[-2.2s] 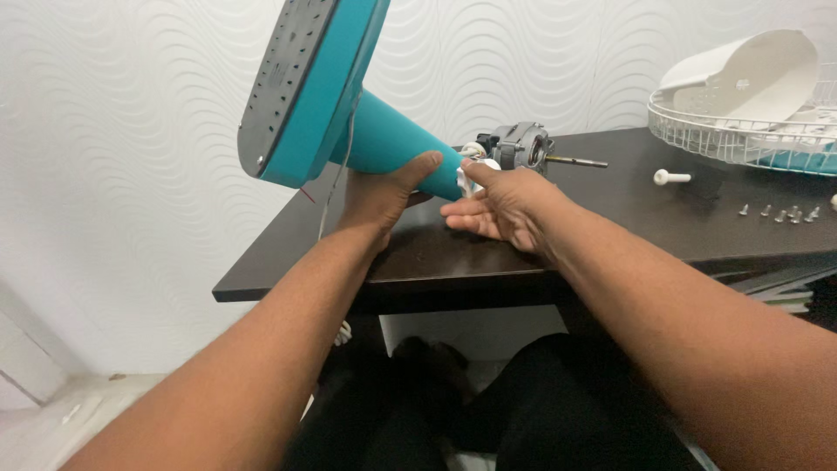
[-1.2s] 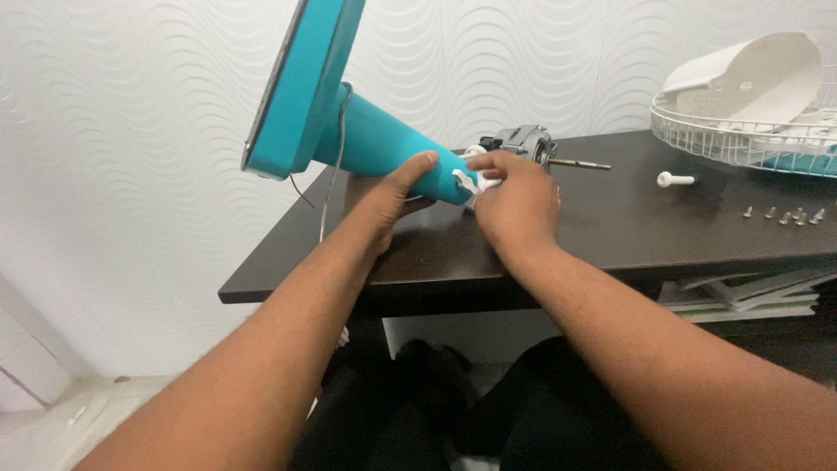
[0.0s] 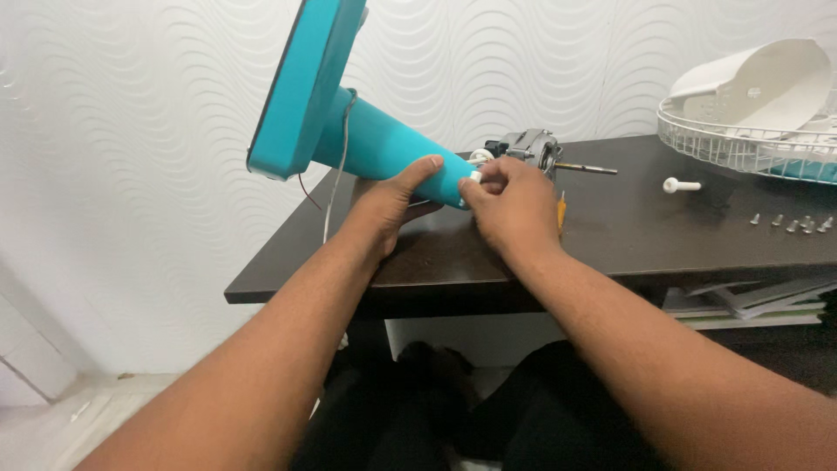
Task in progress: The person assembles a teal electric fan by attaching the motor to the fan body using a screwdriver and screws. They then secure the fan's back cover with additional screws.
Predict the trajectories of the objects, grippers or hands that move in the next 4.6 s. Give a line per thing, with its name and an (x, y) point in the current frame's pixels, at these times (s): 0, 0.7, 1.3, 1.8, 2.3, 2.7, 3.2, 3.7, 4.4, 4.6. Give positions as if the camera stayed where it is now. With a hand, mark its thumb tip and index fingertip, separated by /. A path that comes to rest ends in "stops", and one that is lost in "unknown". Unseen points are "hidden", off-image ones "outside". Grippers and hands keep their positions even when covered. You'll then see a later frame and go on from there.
right hand: (467, 185)/(477, 181) (461, 191)/(476, 174) (490, 169)/(497, 175) (454, 181)/(483, 185) (497, 166)/(498, 172) (465, 195)/(472, 179) (476, 168)/(489, 187) (491, 175)/(486, 169) (470, 176)/(489, 195) (465, 203)/(483, 195)

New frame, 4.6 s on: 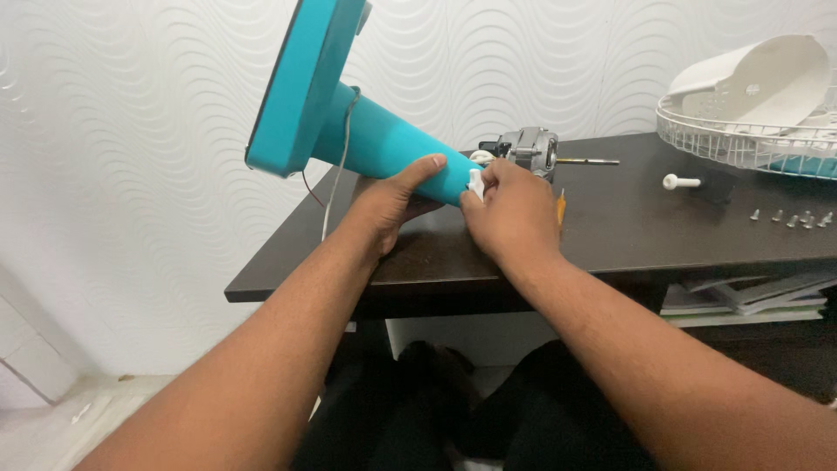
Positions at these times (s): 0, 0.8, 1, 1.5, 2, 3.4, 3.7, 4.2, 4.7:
teal fan body: (358, 135) (352, 139) (351, 136) (349, 136) (344, 137) (340, 140) (341, 138) stops
white wing knob screw: (476, 183) (485, 182) (501, 160) (611, 184) hidden (602, 198) stops
yellow-handled screwdriver: (561, 209) (561, 209) (561, 209) (561, 209) (558, 207) (514, 186) (517, 189) stops
left hand: (439, 161)/(426, 156) (434, 157)/(425, 155) (433, 157)/(423, 154) (431, 155)/(414, 152) (423, 156)/(411, 154) stops
right hand: (466, 200)/(485, 192) (480, 187)/(486, 178) (487, 159)/(501, 146) (584, 184)/(616, 181) (527, 217)/(567, 212) (497, 181)/(497, 185) (502, 185)/(502, 191) (509, 185)/(506, 195) (501, 186)/(498, 197)

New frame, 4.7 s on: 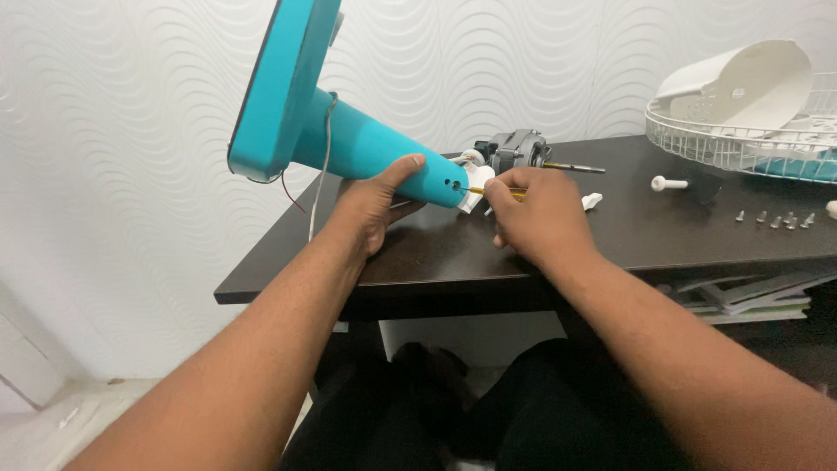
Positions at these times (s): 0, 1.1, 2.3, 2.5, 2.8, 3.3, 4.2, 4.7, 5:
yellow-handled screwdriver: (507, 194) (477, 194) (494, 188) (495, 188) (496, 190) (496, 190) (499, 194) (501, 190) (503, 185)
left hand: (419, 159)/(398, 157) (424, 163)/(423, 165) (408, 157)/(395, 152) (408, 159)/(396, 151) (414, 160)/(405, 156) (415, 161)/(408, 157) (417, 164)/(412, 165) (426, 185)/(420, 171) (420, 167)/(410, 167)
right hand: (492, 187)/(489, 197) (477, 206)/(466, 194) (466, 187)/(479, 184) (472, 183)/(480, 183) (465, 173)/(475, 173) (477, 183)/(487, 202) (464, 184)/(476, 178) (486, 176)/(485, 199) (487, 177)/(486, 188)

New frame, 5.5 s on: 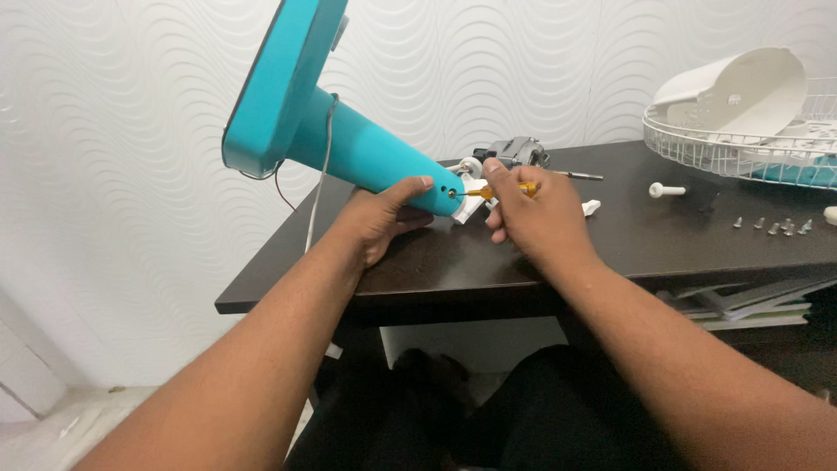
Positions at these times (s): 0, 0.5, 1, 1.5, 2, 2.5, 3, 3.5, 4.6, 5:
yellow-handled screwdriver: (500, 191) (503, 194) (506, 192) (501, 195) (503, 189) (502, 193) (503, 192) (510, 192) (508, 191) (505, 160)
right hand: (489, 172)/(489, 204) (481, 187)/(485, 205) (478, 188)/(483, 200) (480, 182)/(490, 206) (482, 172)/(482, 200) (479, 177)/(484, 195) (480, 181)/(477, 186) (475, 189)/(472, 198) (483, 193)/(485, 194) (489, 158)/(487, 168)

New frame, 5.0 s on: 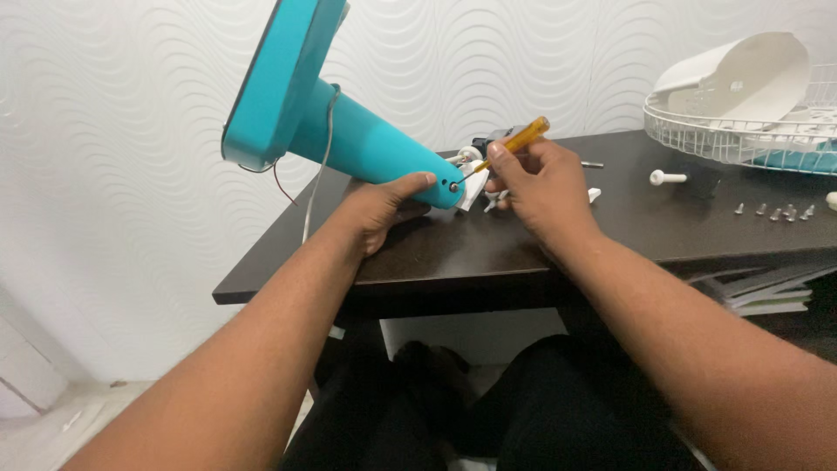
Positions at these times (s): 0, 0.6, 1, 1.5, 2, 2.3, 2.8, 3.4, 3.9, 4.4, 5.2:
teal fan body: (337, 132) (343, 135) (346, 134) (341, 133) (343, 131) (344, 130) (345, 130) (346, 131) (343, 131) (320, 146) (316, 165)
yellow-handled screwdriver: (507, 148) (482, 134) (487, 127) hidden hidden hidden hidden hidden hidden (506, 226) (506, 226)
metal pivot bolt: (452, 187) (452, 187) (452, 187) (452, 187) (452, 187) (456, 187) (459, 186) (459, 189) (462, 185) (469, 163) (464, 159)
left hand: (432, 175)/(432, 170) (433, 178)/(435, 174) (435, 184)/(430, 172) (432, 173)/(432, 170) (432, 174)/(437, 173) (433, 176)/(438, 174) (436, 176)/(440, 174) (439, 178)/(438, 169) (439, 177)/(438, 169) (422, 157)/(420, 160) (415, 150)/(414, 162)
right hand: (492, 146)/(489, 156) (474, 140)/(477, 135) (482, 127)/(485, 141) (505, 190)/(533, 180) (457, 199)/(466, 174) (457, 201)/(464, 184) (464, 195)/(472, 186) (461, 200)/(470, 185) (464, 188)/(476, 179) (483, 156)/(479, 148) (478, 163)/(475, 157)

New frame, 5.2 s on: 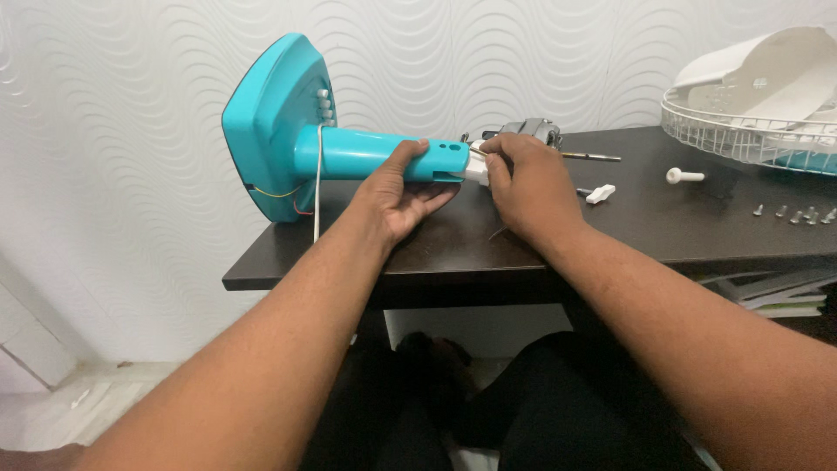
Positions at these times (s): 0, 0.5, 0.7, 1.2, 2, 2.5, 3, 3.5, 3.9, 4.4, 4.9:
teal fan body: (330, 153) (336, 148) (335, 149) (354, 152) stops
metal pivot bolt: (480, 150) (500, 139) (513, 134) (678, 168) outside outside stops
small metal washer: hidden hidden hidden hidden hidden (481, 190) (651, 217) (771, 153) (776, 165) (782, 181) (789, 196)
left hand: (428, 142)/(425, 154) (428, 134)/(421, 153) (429, 134)/(428, 152) (441, 175)/(439, 170) (436, 197)/(436, 189) (470, 195)/(466, 181) (624, 215)/(622, 215) (550, 173)/(542, 163) (435, 170)/(427, 159) (391, 177)/(391, 177) (387, 158)/(369, 178)
right hand: (491, 156)/(488, 150) (511, 142)/(512, 140) (517, 139)/(524, 136) (833, 192)/(836, 198) (832, 219)/(824, 217) outside (638, 242)/(630, 212) (769, 167)/(786, 164) (779, 194)/(808, 188) (695, 155)/(716, 153) (485, 196)/(501, 156)

